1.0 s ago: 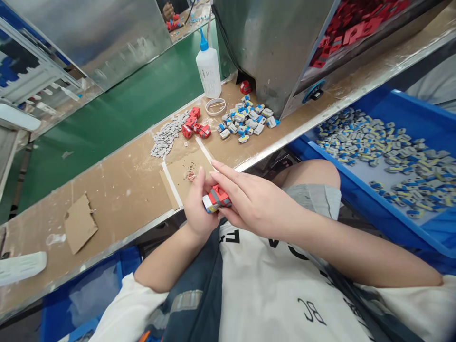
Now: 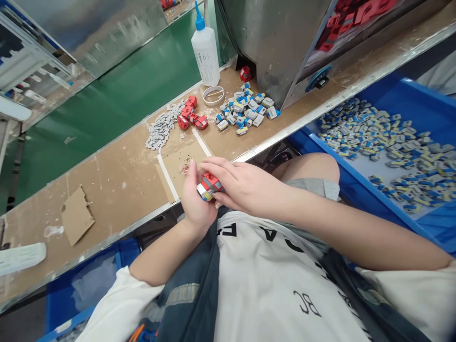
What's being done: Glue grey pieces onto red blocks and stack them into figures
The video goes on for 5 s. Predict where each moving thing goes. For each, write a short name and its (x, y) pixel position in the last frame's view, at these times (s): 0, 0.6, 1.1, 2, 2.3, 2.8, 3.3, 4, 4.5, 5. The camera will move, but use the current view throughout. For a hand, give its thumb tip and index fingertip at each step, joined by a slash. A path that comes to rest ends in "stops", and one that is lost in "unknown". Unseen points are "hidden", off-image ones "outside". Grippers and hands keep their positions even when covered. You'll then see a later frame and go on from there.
red block figure with grey, blue and yellow parts: (209, 186) (199, 192) (197, 196) (148, 105) (154, 86) (155, 82) (156, 73) (159, 60) stops
red block with grey stripe: (202, 123) (202, 123) (202, 123) (202, 123) (202, 123) (202, 123) (202, 123) (202, 125) (201, 116) (159, 134)
right hand: (213, 194)/(197, 167) (215, 195)/(196, 173) (215, 202)/(193, 177) (269, 186)/(261, 182) (265, 182)/(257, 181) unknown

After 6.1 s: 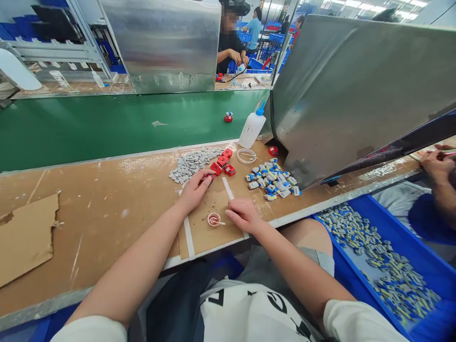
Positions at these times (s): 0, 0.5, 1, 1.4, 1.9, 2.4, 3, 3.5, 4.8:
red block with grey stripe: (209, 178) (210, 186) (208, 181) (208, 182) (207, 186) (212, 196) (214, 197) (209, 191) (203, 183)
thin glue applicator stick: (218, 222) (218, 222) (219, 223) (217, 219) (219, 219) (226, 197) (224, 196) (220, 216) (219, 219)
left hand: (210, 178)/(215, 174) (213, 188)/(214, 176) (218, 181)/(216, 171) (210, 171)/(212, 177) (207, 169)/(214, 184) (217, 182)/(215, 198) (219, 183)/(215, 198) (215, 174)/(213, 192) (200, 167)/(205, 181)
right hand: (224, 214)/(231, 220) (199, 160)/(213, 173) (216, 229)/(230, 229) (218, 215)/(230, 222) (219, 214)/(236, 220) (235, 192)/(240, 207) (231, 192)/(236, 205) (223, 210)/(237, 220) (210, 182)/(209, 182)

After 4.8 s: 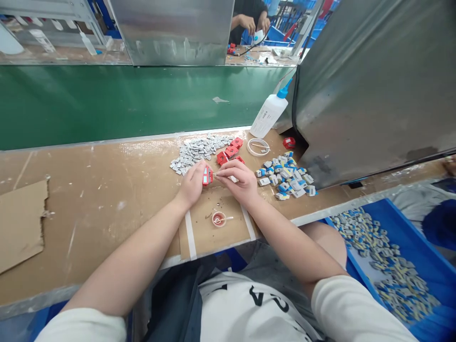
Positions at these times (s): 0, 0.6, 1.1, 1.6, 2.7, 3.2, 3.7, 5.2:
left hand: (205, 159)/(210, 174) (207, 166)/(211, 174) (212, 181)/(214, 172) (211, 181)/(212, 173) (210, 184)/(211, 173) (210, 177)/(211, 168) (209, 174)/(212, 172) (211, 184)/(214, 173)
right hand: (217, 177)/(216, 177) (217, 180)/(212, 180) (217, 180)/(219, 184) (219, 182)/(216, 183) (212, 183)/(213, 186) (215, 174)/(220, 181) (212, 181)/(214, 187) (214, 183)/(218, 188)

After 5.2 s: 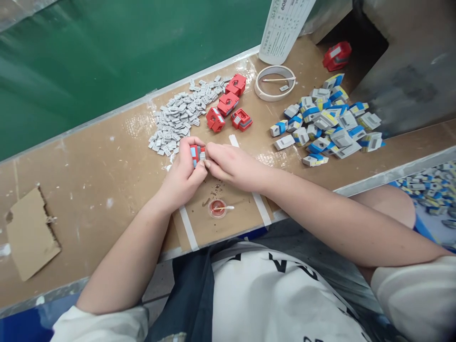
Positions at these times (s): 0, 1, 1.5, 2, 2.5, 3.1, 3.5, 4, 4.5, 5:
red block with grey stripe: (198, 156) (201, 157) (203, 156) (185, 145) (192, 141) (202, 146) (206, 148) (203, 151) (204, 152) (204, 158)
small flat grey piece: (202, 156) (204, 159) (204, 159) (186, 143) hidden hidden hidden hidden hidden hidden
left hand: (201, 164)/(202, 148) (200, 175)/(204, 149) (204, 176)/(206, 148) (196, 155)/(189, 133) (203, 155)/(191, 126) (195, 160)/(201, 126) (199, 158)/(205, 134) (204, 156)/(201, 146) (204, 158)/(203, 152) (203, 161)/(202, 160)
right hand: (203, 163)/(211, 167) (201, 164)/(209, 170) (200, 164)/(205, 168) (200, 142)/(200, 139) (197, 141)/(185, 135) (196, 158)/(187, 139) (203, 158)/(195, 143) (205, 159)/(196, 150) (206, 162)/(196, 149) (207, 165)/(196, 157)

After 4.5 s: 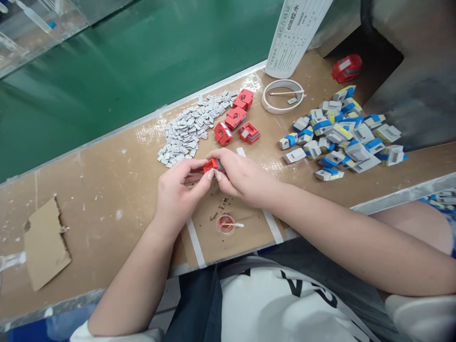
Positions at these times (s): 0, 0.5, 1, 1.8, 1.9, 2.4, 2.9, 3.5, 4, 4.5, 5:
left hand: (212, 172)/(211, 166) (212, 175)/(211, 174) (210, 175)/(210, 167) (209, 173)/(213, 174) (207, 173)/(212, 173) (206, 172)/(211, 175) (207, 167)/(211, 168) (203, 167)/(209, 166) stops
right hand: (215, 176)/(204, 163) (215, 179)/(204, 171) (213, 181)/(204, 157) (210, 178)/(205, 161) (210, 177)/(206, 162) (211, 177)/(209, 160) (210, 174)/(209, 157) (211, 174)/(203, 152) (210, 174)/(205, 156) stops

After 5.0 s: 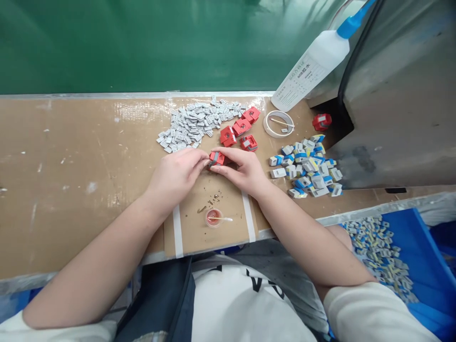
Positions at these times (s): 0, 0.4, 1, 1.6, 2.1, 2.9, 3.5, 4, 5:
red block with grey stripe: (217, 158) (224, 153) (217, 152) (205, 151) (213, 170) (215, 171) stops
thin glue applicator stick: (221, 219) (221, 219) (221, 219) (220, 219) (221, 214) (234, 173) (232, 170) stops
left hand: (206, 161)/(208, 165) (211, 160)/(215, 158) (216, 162)/(216, 149) (217, 160)/(216, 138) (217, 177)/(224, 161) (222, 184)/(225, 165) stops
right hand: (210, 170)/(208, 154) (218, 164)/(213, 145) (220, 161)/(211, 141) (221, 222)/(242, 228) (218, 213)/(237, 224) (248, 168)/(261, 188) (239, 165)/(252, 181) stops

